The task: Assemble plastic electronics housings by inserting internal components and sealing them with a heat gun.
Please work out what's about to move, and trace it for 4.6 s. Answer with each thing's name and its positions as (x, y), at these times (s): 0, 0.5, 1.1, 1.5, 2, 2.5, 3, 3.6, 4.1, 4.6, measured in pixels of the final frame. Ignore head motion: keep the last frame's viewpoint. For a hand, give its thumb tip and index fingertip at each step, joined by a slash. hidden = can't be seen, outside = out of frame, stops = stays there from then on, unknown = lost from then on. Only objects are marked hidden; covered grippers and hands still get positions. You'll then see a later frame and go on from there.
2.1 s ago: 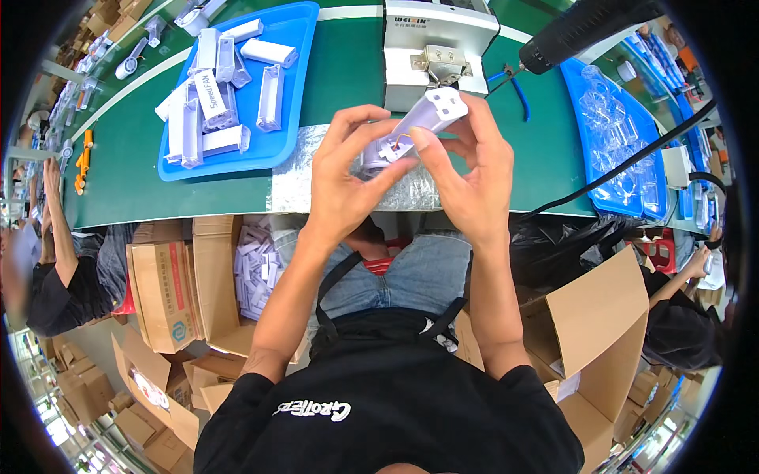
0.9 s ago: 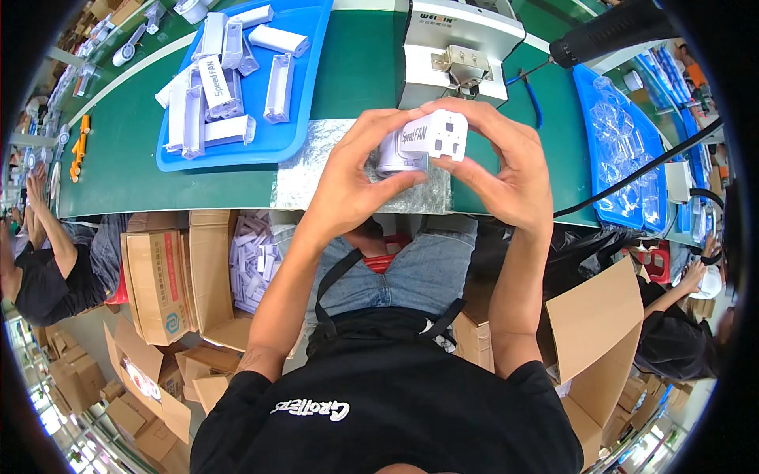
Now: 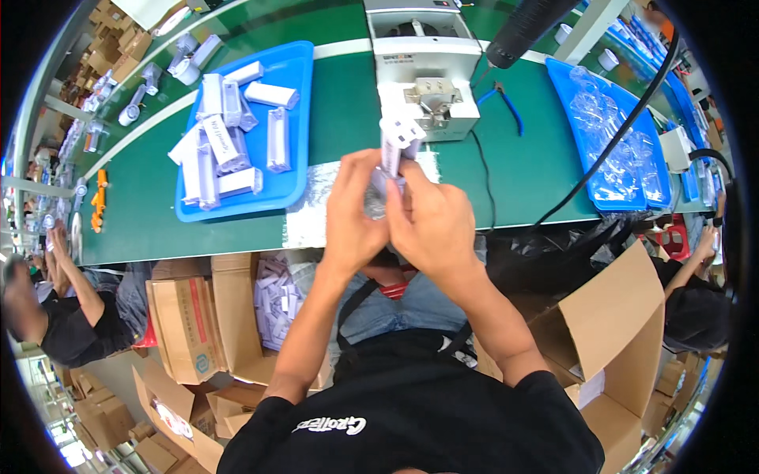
white fan handle housing: (398, 145) (373, 155) (398, 155) (406, 148) (406, 139) (410, 138) (416, 132) (422, 132) (406, 135) (417, 133)
round white fan motor housing: (385, 185) (373, 188) (396, 187) (402, 180) (401, 175) stops
black electric screwdriver: (528, 24) (528, 24) (541, 27) (607, 69) (529, 22) (549, 38) (508, 62) (506, 63) (491, 26) (546, 40)
left hand: (398, 192)/(387, 155) (386, 199)/(377, 155) (409, 203)/(392, 159) (410, 200)/(392, 149) (411, 195)/(393, 146) (413, 196)/(393, 147) (417, 194)/(397, 144) stops
right hand: (394, 184)/(397, 165) (402, 207)/(404, 198) (592, 9)/outside (634, 102)/(551, 19) unknown

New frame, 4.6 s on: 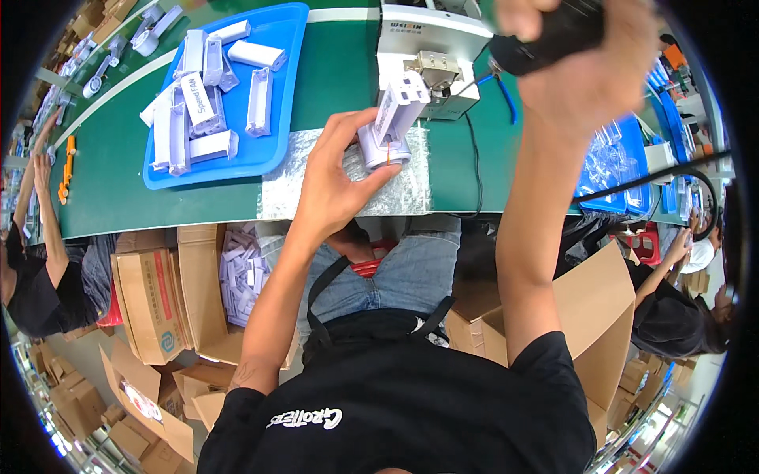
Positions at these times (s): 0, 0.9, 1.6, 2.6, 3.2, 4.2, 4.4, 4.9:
white fan handle housing: (401, 107) (397, 106) (395, 109) (399, 108) (401, 107) (348, 98) outside outside
round white fan motor housing: (384, 148) (381, 149) (383, 150) (385, 151) (385, 150) (351, 143) (302, 35) outside
black electric screwdriver: (557, 33) (510, 46) (582, 59) (564, 43) (495, 44) (649, 138) (632, 104) (632, 124)
left hand: (394, 170)/(379, 114) (396, 170)/(379, 114) (393, 172)/(378, 116) (397, 169)/(382, 114) (396, 170)/(380, 114) (378, 165)/(354, 104) (332, 102)/(297, 35) outside

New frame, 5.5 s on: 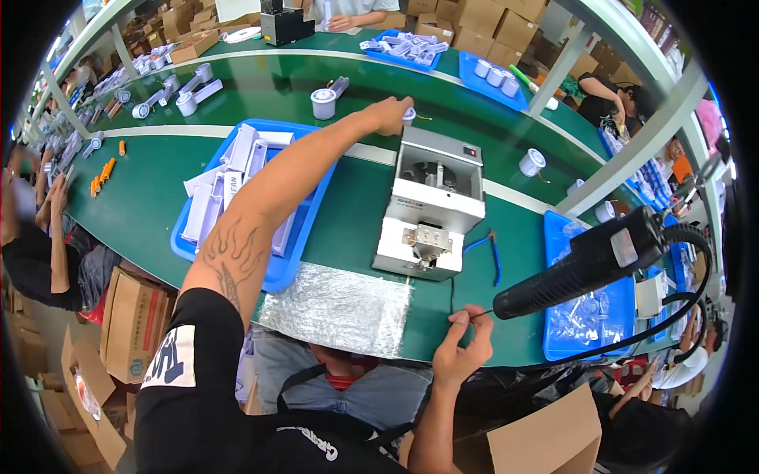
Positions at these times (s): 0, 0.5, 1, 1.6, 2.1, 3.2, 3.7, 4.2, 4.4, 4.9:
black electric screwdriver: (587, 263) (531, 230) stops
white fan handle housing: (282, 235) (282, 235) (340, 268) (415, 308) (413, 333) (382, 308) (400, 286) (400, 288) (394, 297) (396, 296)
round white fan motor housing: (406, 115) (146, 253) (278, 337) (346, 333) (340, 339) (347, 331) (359, 302) stops
left hand: (412, 127)/(405, 100) (219, 136)/(263, 122) (262, 300)/(288, 311) (362, 291)/(369, 276) (361, 297)/(362, 287) (370, 336)/(370, 292) (386, 319)/(383, 265) stops
right hand: (462, 314)/(465, 308) (411, 299)/(406, 284) (289, 216)/(281, 193) (413, 317)/(433, 299) (405, 340)/(444, 311) (363, 314)/(380, 287) (391, 291)/(406, 266) (389, 294)/(405, 268) (391, 305)/(399, 274) (393, 308)/(400, 275)

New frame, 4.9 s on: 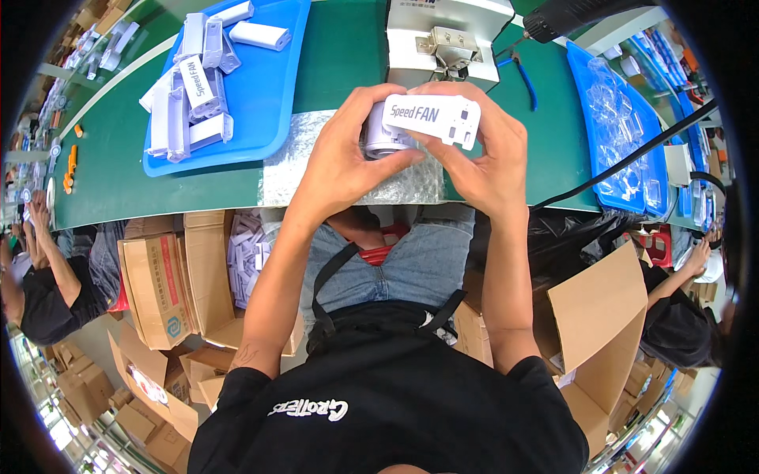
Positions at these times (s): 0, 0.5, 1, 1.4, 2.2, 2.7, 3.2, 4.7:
white fan handle housing: (429, 116) (421, 107) (416, 97) (425, 86) (426, 105) (400, 73) (437, 76) (407, 93)
left hand: (418, 159)/(401, 95) (413, 159)/(400, 96) (401, 156)/(389, 93) (405, 154)/(391, 87) (408, 158)/(400, 92) (412, 151)/(392, 103) (415, 143)/(403, 92) (414, 157)/(395, 98)
right hand: (426, 139)/(427, 90) (403, 131)/(410, 92) (392, 124)/(416, 78) (405, 111)/(425, 66) (416, 122)/(431, 72) (432, 114)/(452, 81) (433, 106)/(438, 86) unknown

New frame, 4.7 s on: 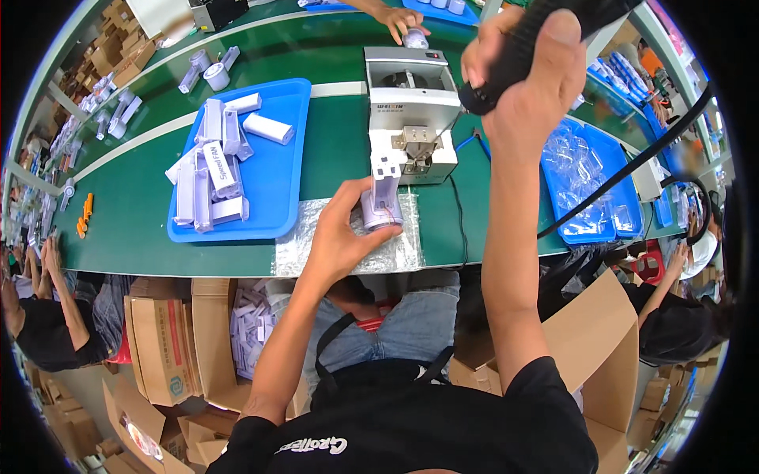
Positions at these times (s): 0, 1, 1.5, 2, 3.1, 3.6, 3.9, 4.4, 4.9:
black electric screwdriver: (534, 47) (519, 94) (523, 127) (515, 39) (508, 91) (464, 99) (551, 84) (484, 74) (528, 104)
white fan handle housing: (385, 181) (391, 184) (412, 184) (377, 172) (392, 172) (384, 168) (381, 179) (386, 182) (403, 177)
round white fan motor housing: (382, 212) (371, 212) (383, 215) (362, 208) (379, 210) (377, 209) (376, 212) (391, 215) (392, 214)
left hand: (394, 233)/(376, 186) (395, 229)/(377, 181) (408, 234)/(393, 184) (383, 225)/(361, 180) (395, 230)/(376, 181) (393, 229)/(375, 180) (392, 229)/(373, 185) (401, 236)/(385, 188) (403, 235)/(386, 183)
right hand: (576, 30)/(506, 19) (595, 83)/(479, 76) (575, 122)/(499, 48) (557, 21)/(505, 4) (578, 19)/outside (486, 26)/(427, 11) (647, 66)/outside (539, 10)/outside (644, 96)/(523, 3)

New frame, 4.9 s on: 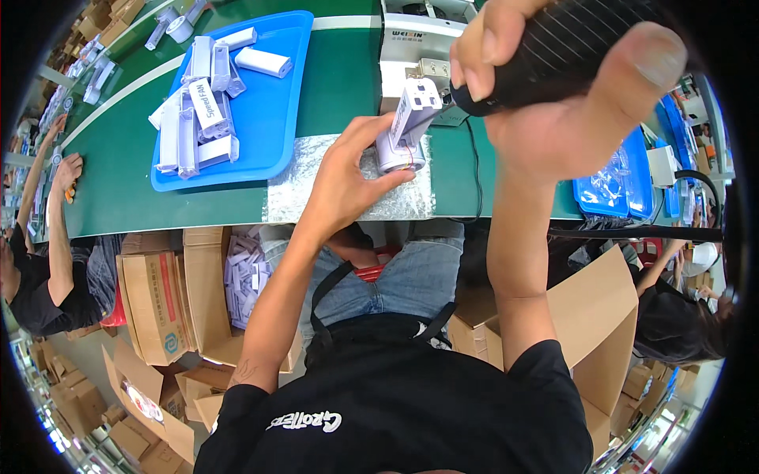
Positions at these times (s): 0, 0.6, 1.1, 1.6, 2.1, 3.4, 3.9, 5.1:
black electric screwdriver: (563, 53) (536, 46) (654, 168) (571, 31) stops
white fan handle housing: (415, 111) (415, 115) (421, 124) outside outside stops
round white fan motor housing: (400, 153) (400, 153) (392, 162) outside outside stops
white fan handle housing: (263, 62) (263, 62) (263, 62) (263, 62) (263, 62) (395, 177) (435, 188) (618, 146)
left hand: (409, 179)/(393, 120) (409, 180)/(397, 125) (404, 184)/(394, 120) outside outside (386, 195)/(381, 157) (419, 213)/(420, 190) (409, 214)/(419, 198)

